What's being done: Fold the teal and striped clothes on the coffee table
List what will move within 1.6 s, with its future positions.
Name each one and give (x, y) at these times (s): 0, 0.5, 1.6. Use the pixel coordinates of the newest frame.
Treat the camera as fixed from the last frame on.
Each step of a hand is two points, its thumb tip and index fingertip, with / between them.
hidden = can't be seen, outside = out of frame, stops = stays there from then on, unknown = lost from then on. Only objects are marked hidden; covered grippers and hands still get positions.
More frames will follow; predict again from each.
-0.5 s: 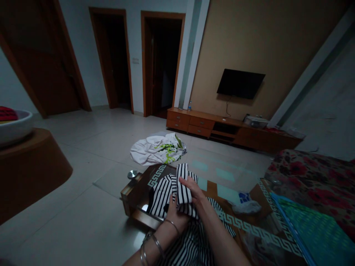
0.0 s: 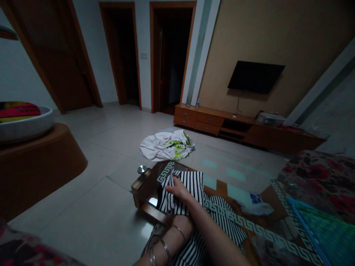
right hand: (166, 187)/(166, 179) (173, 183)/(170, 179) (188, 186)/(187, 177)

